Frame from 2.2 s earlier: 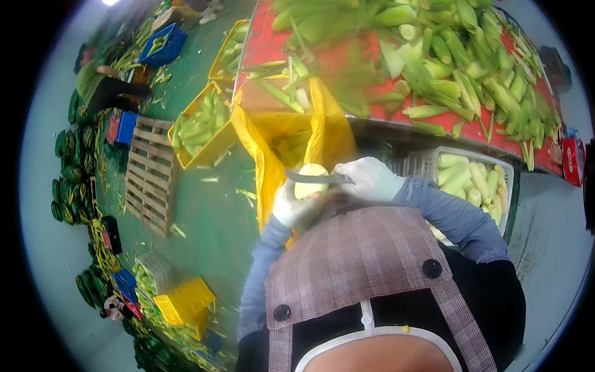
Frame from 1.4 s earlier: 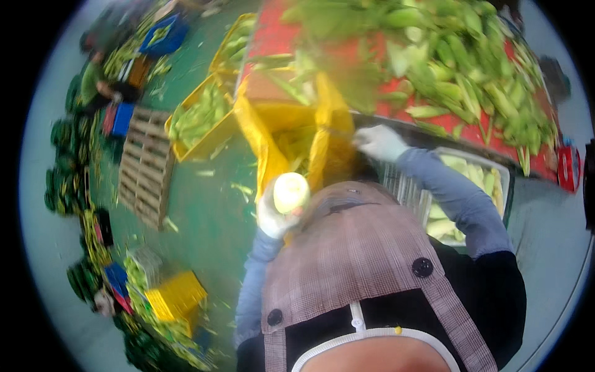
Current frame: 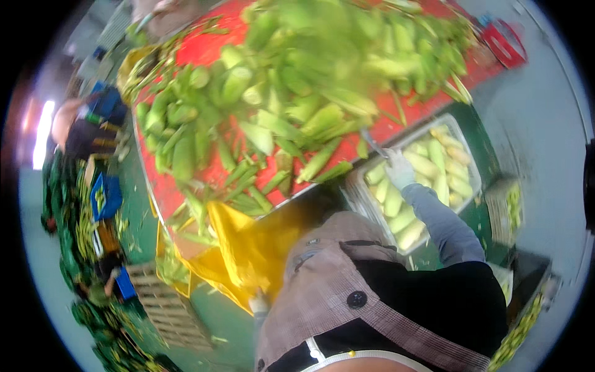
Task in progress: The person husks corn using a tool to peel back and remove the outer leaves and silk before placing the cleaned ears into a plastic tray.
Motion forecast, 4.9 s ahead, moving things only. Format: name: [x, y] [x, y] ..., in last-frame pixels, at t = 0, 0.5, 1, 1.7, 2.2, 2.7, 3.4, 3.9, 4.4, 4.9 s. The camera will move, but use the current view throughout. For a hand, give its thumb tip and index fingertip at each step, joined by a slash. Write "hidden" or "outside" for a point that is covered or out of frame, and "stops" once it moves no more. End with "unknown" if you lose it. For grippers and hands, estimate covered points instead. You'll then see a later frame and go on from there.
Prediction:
small knife: [374, 144] [230, 92] [234, 151] [252, 250] [243, 295] [238, 295] [232, 296] [250, 319] [227, 267] [209, 255]
ear of corn: hidden [236, 65] [244, 121] [260, 284] [256, 280] [261, 304] [248, 287] [241, 295] [234, 282] [239, 276]
left hand: [258, 286]/[259, 287] [299, 282]/[290, 282] [261, 257]/[247, 257] [251, 295]/[250, 281] [245, 295]/[243, 274] [256, 320]/[254, 295] [240, 303]/[236, 284] [243, 313]/[234, 289] [251, 277]/[234, 285] [257, 281]/[234, 287]
right hand: [385, 165]/[384, 150] [245, 86]/[238, 81] [264, 108]/[274, 113] [269, 250]/[258, 245] [258, 281]/[239, 279] [216, 222]/[208, 214] [246, 291]/[228, 284] [257, 301]/[239, 306] [235, 286]/[234, 271] [240, 266]/[235, 258]

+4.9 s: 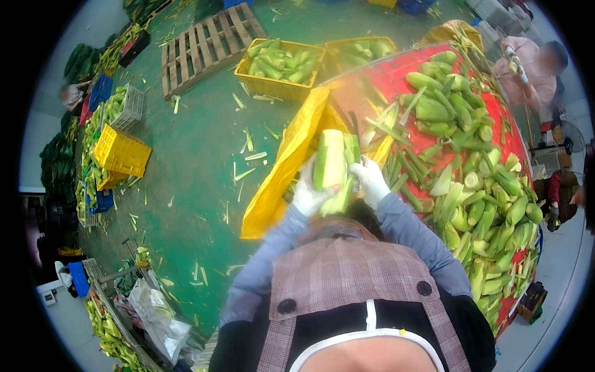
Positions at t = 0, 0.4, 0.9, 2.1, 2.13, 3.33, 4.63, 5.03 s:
small knife: [355, 130] [357, 124] [350, 127] [303, 141] [301, 141] [370, 88] [419, 172] [413, 264]
ear of corn: [332, 163] [325, 151] [327, 154] [315, 187] [314, 187] [266, 172] [378, 179] [367, 274]
left hand: [335, 186]/[317, 155] [328, 159]/[321, 146] [324, 145]/[313, 139] [294, 170]/[304, 169] [292, 170]/[302, 170] [257, 179]/[247, 166] [356, 206]/[357, 179] [336, 187]/[346, 170]
right hand: [348, 167]/[346, 157] [343, 165]/[344, 149] [341, 170]/[342, 153] [319, 169]/[315, 168] [317, 169]/[314, 168] [359, 113]/[359, 109] [409, 181]/[391, 175] [381, 283]/[370, 277]

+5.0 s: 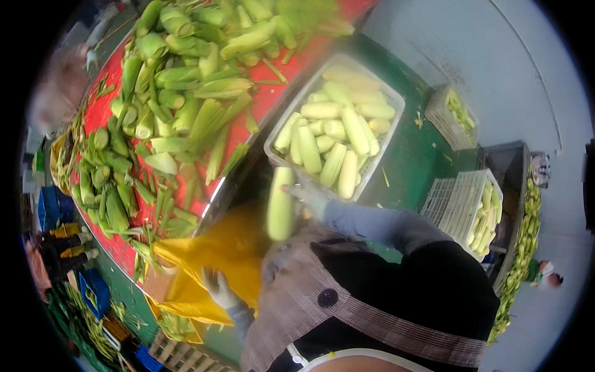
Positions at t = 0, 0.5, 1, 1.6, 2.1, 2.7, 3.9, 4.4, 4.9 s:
small knife: [245, 160] [353, 111] hidden hidden [143, 125] hidden [221, 321] [211, 321] [202, 321]
ear of corn: [281, 204] [322, 127] [335, 78] hidden hidden hidden hidden hidden hidden
ear of corn: hidden hidden hidden hidden [150, 131] [176, 239] [231, 305] [228, 318] [216, 308]
left hand: [218, 274]/[201, 268] [227, 259]/[215, 249] [225, 263]/[215, 255] [235, 242]/[224, 234] [231, 258]/[225, 258] [189, 266]/[190, 256] [224, 320]/[217, 304] [229, 336]/[218, 315] [215, 326]/[204, 307]
right hand: [282, 186]/[286, 192] [332, 119]/[333, 125] [346, 71]/[353, 78] [294, 85]/[295, 76] [147, 130]/[163, 112] [188, 239]/[182, 221] [215, 304]/[207, 306] [205, 300]/[191, 294] [212, 315]/[197, 311]

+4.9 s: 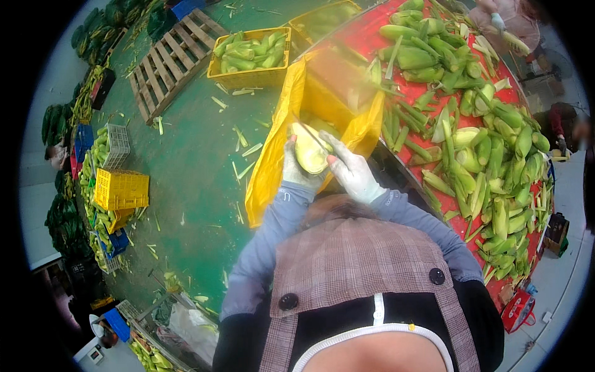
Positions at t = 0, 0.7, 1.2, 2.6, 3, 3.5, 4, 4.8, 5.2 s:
small knife: [314, 137] [309, 149] [321, 109] hidden [336, 107] [334, 120] [401, 93] [374, 122] hidden
ear of corn: [310, 150] [311, 157] [294, 141] [318, 136] [323, 149] [307, 135] [359, 104] [341, 128] [354, 122]
left hand: [286, 140]/[309, 132] [280, 140]/[312, 128] [299, 146]/[285, 129] [329, 147]/[314, 121] [303, 148]/[307, 136] [283, 127]/[287, 117] [251, 132]/[262, 124] [334, 150]/[328, 118] [333, 163]/[335, 152]
right hand: [329, 160]/[326, 135] [341, 170]/[328, 144] [323, 149]/[341, 106] [323, 153]/[327, 124] [336, 155]/[326, 136] [321, 136]/[321, 114] [383, 98]/[375, 96] [348, 132]/[358, 102] [372, 119]/[372, 99]

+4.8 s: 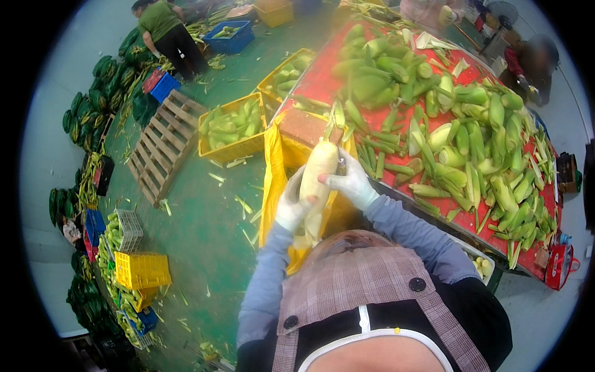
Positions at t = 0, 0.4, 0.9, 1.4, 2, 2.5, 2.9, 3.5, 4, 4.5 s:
small knife: [341, 162] hidden hidden hidden hidden hidden [427, 147] [405, 134] [380, 121] [340, 143]
ear of corn: [318, 177] [327, 168] [349, 158] [399, 222] [471, 279] [461, 277] hidden hidden hidden hidden
ear of corn: hidden hidden hidden hidden hidden hidden hidden [394, 81] [365, 152] [321, 172]
left hand: [316, 198]/[305, 171] [321, 209]/[321, 198] [329, 202]/[312, 166] [361, 208]/[363, 191] [369, 204]/[371, 193] [356, 211]/[357, 200] [356, 215]/[353, 203] [335, 221]/[327, 212] [354, 175]/[352, 138] [330, 192]/[304, 166]
right hand: [320, 179]/[324, 149] [335, 162]/[334, 143] [375, 145]/[358, 148] [415, 220]/[415, 219] [478, 278]/[479, 285] [465, 278]/[472, 275] [428, 158]/[430, 150] [404, 89]/[407, 89] [381, 147]/[379, 151] [337, 158]/[337, 152]

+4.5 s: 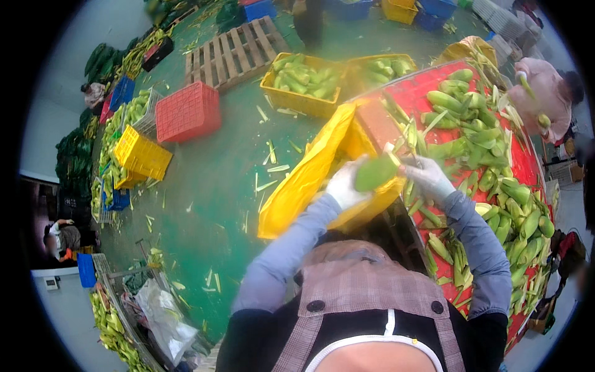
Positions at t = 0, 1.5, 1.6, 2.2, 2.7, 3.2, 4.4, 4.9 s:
small knife: [410, 161] [329, 185] [334, 179] [355, 174] [358, 196] [348, 197] [355, 180] [357, 185]
ear of corn: [377, 172] [328, 199] [331, 200] [327, 201] [343, 211] [337, 215] [333, 221] [337, 213]
left hand: [370, 194]/[364, 157] [315, 179]/[333, 181] [314, 182]/[334, 182] [318, 195]/[338, 193] [348, 220]/[346, 202] [337, 221]/[336, 210] [319, 205]/[334, 200] [332, 190]/[349, 188]
right hand: [401, 171]/[401, 165] [354, 205]/[346, 191] [356, 195]/[350, 183] [358, 186]/[360, 178] [352, 224]/[352, 207] [345, 226]/[345, 204] [351, 210]/[348, 202] [352, 214]/[354, 201]

